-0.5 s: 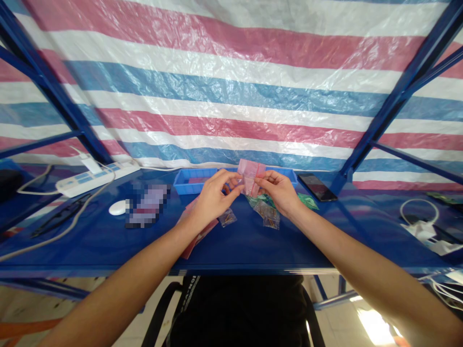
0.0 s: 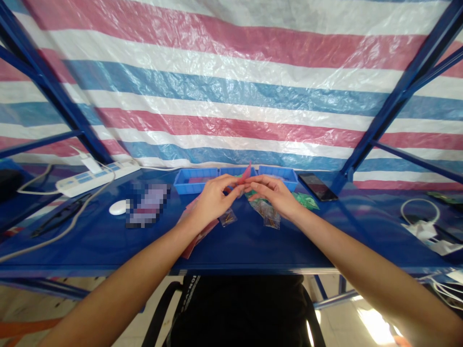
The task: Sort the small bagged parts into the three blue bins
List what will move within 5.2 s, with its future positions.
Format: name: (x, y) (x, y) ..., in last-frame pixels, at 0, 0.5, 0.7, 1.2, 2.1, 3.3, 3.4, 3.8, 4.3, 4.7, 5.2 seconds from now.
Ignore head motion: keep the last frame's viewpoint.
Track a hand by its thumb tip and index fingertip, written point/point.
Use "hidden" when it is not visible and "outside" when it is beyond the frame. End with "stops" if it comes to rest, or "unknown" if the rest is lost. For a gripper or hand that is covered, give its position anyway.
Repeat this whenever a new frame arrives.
pink bag of small parts: (245, 176) (245, 176) (245, 177) (240, 179) (227, 171) (245, 180) (244, 180) (201, 161) (204, 170) (206, 176) (201, 179)
left hand: (246, 188)/(248, 185) (241, 180)/(238, 180) (240, 181)/(236, 170) (238, 182)/(238, 174) (223, 175)/(208, 143) (236, 183)/(229, 165) (234, 182)/(227, 164) (194, 162)/(177, 146) unknown
right hand: (253, 186)/(247, 184) (251, 187)/(253, 180) (253, 185)/(255, 185) (255, 183)/(254, 180) (253, 184)/(253, 181) (258, 178)/(257, 180) (258, 178)/(257, 181) (256, 179)/(255, 182) (253, 183)/(253, 186) (251, 184)/(251, 188) (242, 213)/(235, 210)

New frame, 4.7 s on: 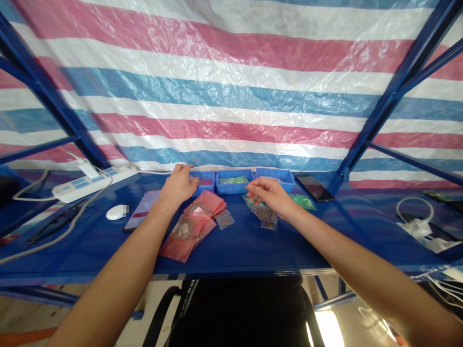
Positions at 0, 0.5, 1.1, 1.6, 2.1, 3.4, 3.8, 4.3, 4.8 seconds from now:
small clear bag of parts: (225, 219) (225, 219) (231, 221) (243, 191) (242, 191) (240, 197) (238, 195) (243, 193) (244, 194)
left hand: (198, 179)/(194, 166) (207, 180)/(199, 190) (222, 180)/(223, 184) (240, 196)/(243, 184) (243, 194)/(243, 186) (243, 191)/(241, 191) (241, 187)/(240, 188) (245, 194)/(241, 186) (247, 200)/(244, 187)
right hand: (247, 186)/(247, 191) (239, 216)/(231, 213) (238, 224)/(229, 225) (247, 193)/(246, 189) (247, 194)/(247, 185) (244, 198)/(245, 186) (244, 195)/(245, 184) (246, 195)/(246, 185) (246, 199)/(246, 188)

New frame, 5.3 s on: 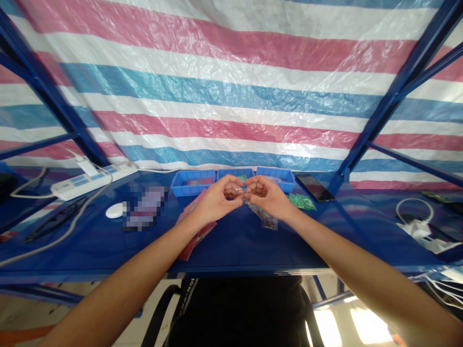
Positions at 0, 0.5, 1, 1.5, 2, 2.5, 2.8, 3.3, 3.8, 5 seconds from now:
small clear bag of parts: (244, 193) (268, 174) (265, 178) hidden hidden hidden hidden hidden hidden hidden
pink bag of small parts: (188, 246) (188, 246) (188, 246) (188, 246) (198, 223) (200, 206) (241, 199) (242, 184) (242, 194) (242, 186)
left hand: (246, 199)/(243, 187) (238, 190)/(240, 177) (233, 186)/(236, 176) (219, 193)/(216, 194) (203, 228)/(197, 224) (202, 200)/(200, 202) (245, 187)/(245, 189) (239, 187)/(237, 175) (244, 188)/(241, 176) (240, 181)/(241, 182)
right hand: (245, 198)/(247, 187) (273, 173)/(273, 165) (269, 175)/(269, 168) (267, 177)/(266, 170) (264, 179)/(263, 172) (257, 182)/(256, 176) (252, 190)/(248, 179) (253, 183)/(254, 179) (250, 190)/(251, 186) (258, 176)/(255, 177)

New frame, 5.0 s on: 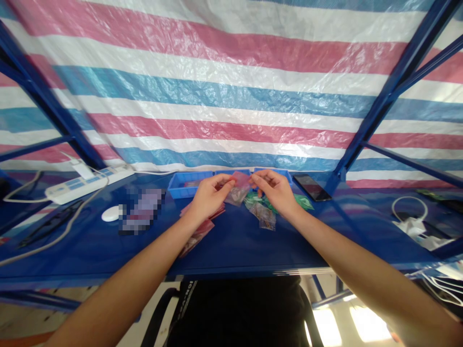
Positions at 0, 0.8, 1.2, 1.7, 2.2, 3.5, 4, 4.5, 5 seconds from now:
pink bag of small parts: (238, 188) (241, 190) (242, 184) (243, 188) (241, 192) (195, 175) (199, 178) stops
left hand: (237, 183)/(238, 183) (243, 192)/(240, 180) (240, 189)/(235, 174) (242, 189)/(236, 171) (239, 185)/(233, 170) (191, 175)/(188, 166) (196, 180)/(193, 172) (197, 178)/(196, 178) (215, 176)/(216, 180)
right hand: (255, 178)/(252, 178) (250, 186)/(249, 172) (251, 185)/(250, 179) (250, 186)/(251, 169) (246, 195)/(245, 182) (250, 183)/(251, 177) (249, 185)/(250, 178) (248, 186)/(249, 179) (250, 198)/(248, 196)

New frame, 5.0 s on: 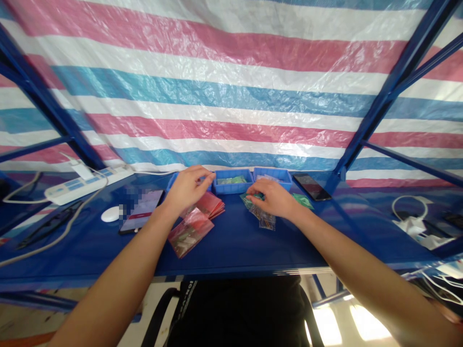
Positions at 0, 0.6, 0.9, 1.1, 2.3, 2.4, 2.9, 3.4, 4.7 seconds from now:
green bag of small parts: (249, 200) (244, 203) (243, 194) (241, 188) (244, 184) stops
left hand: (215, 177)/(216, 180) (237, 198)/(242, 193) (242, 196)/(243, 184) (242, 194)/(240, 184) (240, 190)/(235, 176) (242, 192)/(236, 176) (237, 190)/(242, 190) (244, 196)/(242, 188) (234, 189)/(238, 187)

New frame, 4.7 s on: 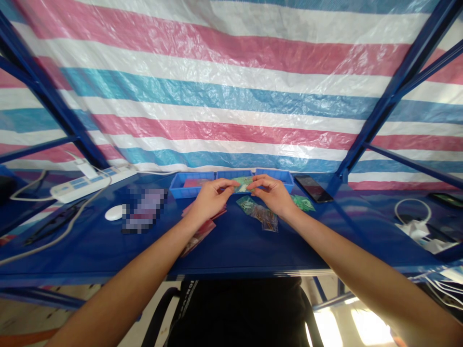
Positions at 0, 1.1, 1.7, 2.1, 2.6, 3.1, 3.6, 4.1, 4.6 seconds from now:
green bag of small parts: (244, 184) (286, 158) (240, 181) (240, 181) (240, 181) hidden hidden hidden hidden
green bag of small parts: (246, 203) (246, 203) (245, 206) (245, 207) (239, 198) (245, 188) (245, 188) (246, 193) (241, 184)
left hand: (236, 189)/(240, 187) (248, 212)/(254, 204) (242, 209)/(247, 207) (245, 214)/(251, 204) (234, 202)/(245, 193) (245, 197)/(243, 182) (245, 193)/(242, 182) (245, 198)/(250, 187) (243, 192)/(241, 177)
right hand: (252, 191)/(248, 189) (286, 163)/(285, 154) (248, 197)/(244, 181) (249, 194)/(243, 182) (253, 189)/(248, 181) (247, 196)/(248, 185) (246, 193)/(247, 192) (251, 187)/(250, 185) (248, 191)/(248, 190)

